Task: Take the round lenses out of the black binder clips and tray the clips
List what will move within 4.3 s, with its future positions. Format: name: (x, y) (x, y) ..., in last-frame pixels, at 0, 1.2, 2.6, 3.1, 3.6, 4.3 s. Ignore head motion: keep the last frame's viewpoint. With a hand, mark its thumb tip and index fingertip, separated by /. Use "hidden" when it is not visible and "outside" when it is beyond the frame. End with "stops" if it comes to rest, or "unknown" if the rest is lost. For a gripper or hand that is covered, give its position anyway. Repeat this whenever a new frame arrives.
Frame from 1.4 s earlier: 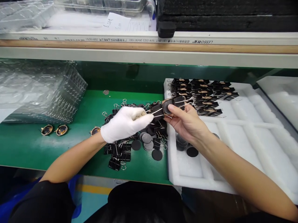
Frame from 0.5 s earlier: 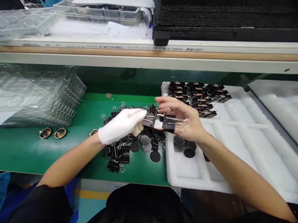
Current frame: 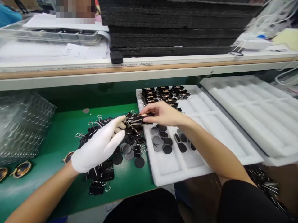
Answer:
gold watch case with discs and two binder clips: (139, 120) (195, 94) (181, 106) stops
gold watch case: (69, 158) (69, 158) (69, 158) (67, 173) (89, 154) (137, 121)
dark round discs: hidden hidden hidden hidden (149, 143) (137, 121)
left hand: (134, 131)/(137, 118) (130, 133)/(133, 123) (50, 151)/(58, 140) (89, 169)/(84, 156) (105, 152)/(97, 141) (125, 137)/(125, 133)
right hand: (155, 121)/(152, 116) (201, 96)/(199, 94) (194, 127)/(193, 124) unknown

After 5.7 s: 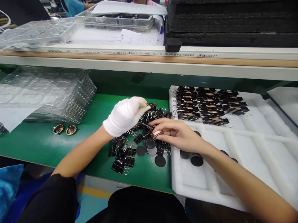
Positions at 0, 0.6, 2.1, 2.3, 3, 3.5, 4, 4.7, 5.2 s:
gold watch case: (158, 134) (167, 127) (171, 116) (176, 114) (170, 120) (189, 108) (165, 130) (170, 127) (181, 131)
dark round discs: (158, 136) (168, 129) (172, 115) (176, 114) (170, 120) (190, 109) (166, 132) (171, 129) (182, 133)
black binder clip: (152, 108) (156, 122) (165, 118) (169, 115) (164, 120) (186, 119) (184, 123) (180, 129) (194, 130)
black binder clip: hidden hidden hidden hidden hidden hidden (156, 117) (158, 122) (167, 133)
left hand: (159, 106)/(154, 108) (171, 132)/(150, 127) (170, 122)/(156, 130) (168, 118)/(161, 130) (174, 129)/(166, 135) (162, 132)/(155, 128) (170, 122)/(162, 117) (169, 131)/(150, 129) (175, 143)/(157, 140)
right hand: (169, 137)/(165, 135) (174, 132)/(174, 128) (183, 112)/(181, 113) (187, 110)/(184, 111) (181, 117)/(182, 117) (200, 103)/(195, 109) (169, 136)/(167, 131) (176, 129)/(175, 128) (192, 134)/(190, 137)

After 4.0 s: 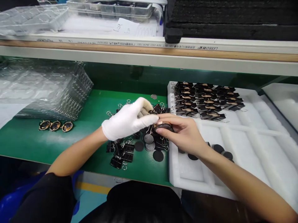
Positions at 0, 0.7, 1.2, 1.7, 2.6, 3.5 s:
gold watch case: (163, 125) (168, 122) (180, 127) (173, 134) (163, 113) (234, 97)
dark round discs: (164, 128) (169, 124) (180, 129) (174, 135) (163, 116) (226, 100)
black binder clip: (182, 118) (179, 124) (192, 126) (185, 123) (172, 117) (240, 99)
black binder clip: (154, 113) (156, 118) (165, 129) (164, 135) (156, 118) (216, 99)
left hand: (168, 118)/(161, 113) (167, 126)/(148, 125) (173, 139)/(155, 135) (173, 144)/(156, 139) (169, 118)/(163, 126) (162, 126)/(166, 111)
right hand: (167, 131)/(166, 127) (174, 124)/(174, 123) (190, 129)/(188, 132) unknown

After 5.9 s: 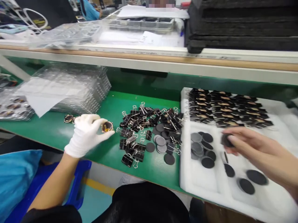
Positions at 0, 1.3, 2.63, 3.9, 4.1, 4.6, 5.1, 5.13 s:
gold watch case: (107, 127) (192, 114) (199, 117) (215, 106) (207, 109) (192, 122) stops
dark round discs: hidden (186, 119) (191, 125) (204, 113) (198, 115) (183, 129) stops
black binder clip: hidden hidden (182, 117) (198, 106) (205, 106) (192, 122) stops
black binder clip: hidden hidden hidden hidden hidden (175, 111) (177, 119) (177, 120)
left hand: (124, 130)/(118, 124) (171, 124)/(164, 113) (190, 131)/(171, 125) unknown

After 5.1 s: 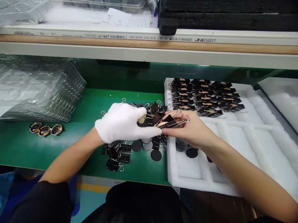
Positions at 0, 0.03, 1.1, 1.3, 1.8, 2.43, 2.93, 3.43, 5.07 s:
gold watch case: (162, 123) (162, 124) (171, 110) (170, 112) (169, 120) (161, 119) (182, 111) (240, 107) hidden
gold watch case: (56, 130) (56, 130) (56, 130) (56, 130) (56, 130) (56, 130) (56, 130) hidden (64, 143)
dark round discs: (163, 125) (163, 126) (172, 110) (170, 112) (169, 119) (161, 121) (182, 114) (239, 109) hidden
black binder clip: (170, 121) (170, 122) (181, 107) (179, 108) (180, 121) (171, 121) (192, 112) (248, 109) hidden
black binder clip: (156, 118) (156, 118) (161, 110) (162, 112) (158, 117) (152, 118) (172, 116) (231, 107) hidden
left hand: (165, 129)/(146, 124) (166, 131)/(147, 124) (170, 118)/(158, 129) (170, 119)/(156, 129) (169, 111)/(166, 123) (162, 105)/(149, 122) (166, 115)/(166, 113) (164, 117)/(163, 114) (92, 136)/(81, 127)
right hand: (170, 135)/(173, 124) (170, 136)/(172, 125) (182, 108)/(182, 106) (179, 111)/(181, 109) (183, 138)/(189, 108) (171, 122)/(170, 121) (202, 118)/(199, 115) (254, 113)/(251, 110) unknown

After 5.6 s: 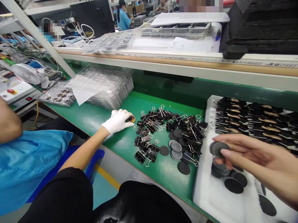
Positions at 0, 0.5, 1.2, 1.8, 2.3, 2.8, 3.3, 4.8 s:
gold watch case: (131, 120) (174, 128) (207, 118) (238, 119) (233, 123) (223, 127) (223, 129) (243, 129)
dark round discs: (220, 149) (192, 132) (197, 123) (220, 121) (214, 128) (207, 133) (207, 135) (220, 133)
black binder clip: hidden hidden hidden hidden (196, 114) (198, 119) (196, 124) (204, 126)
left hand: (145, 124)/(144, 117) (181, 138)/(176, 124) (210, 128)/(209, 123) (205, 140)/(197, 138) (210, 116)/(200, 121) (213, 123)/(197, 131) (214, 132)/(194, 132) (207, 134)/(194, 136)
right hand: (233, 151)/(227, 140) (213, 139)/(210, 132) (209, 132)/(207, 128) (239, 123)/(233, 126) (236, 134)/(224, 129) (223, 141)/(216, 136) (220, 141)/(216, 139) (233, 139)/(228, 133)

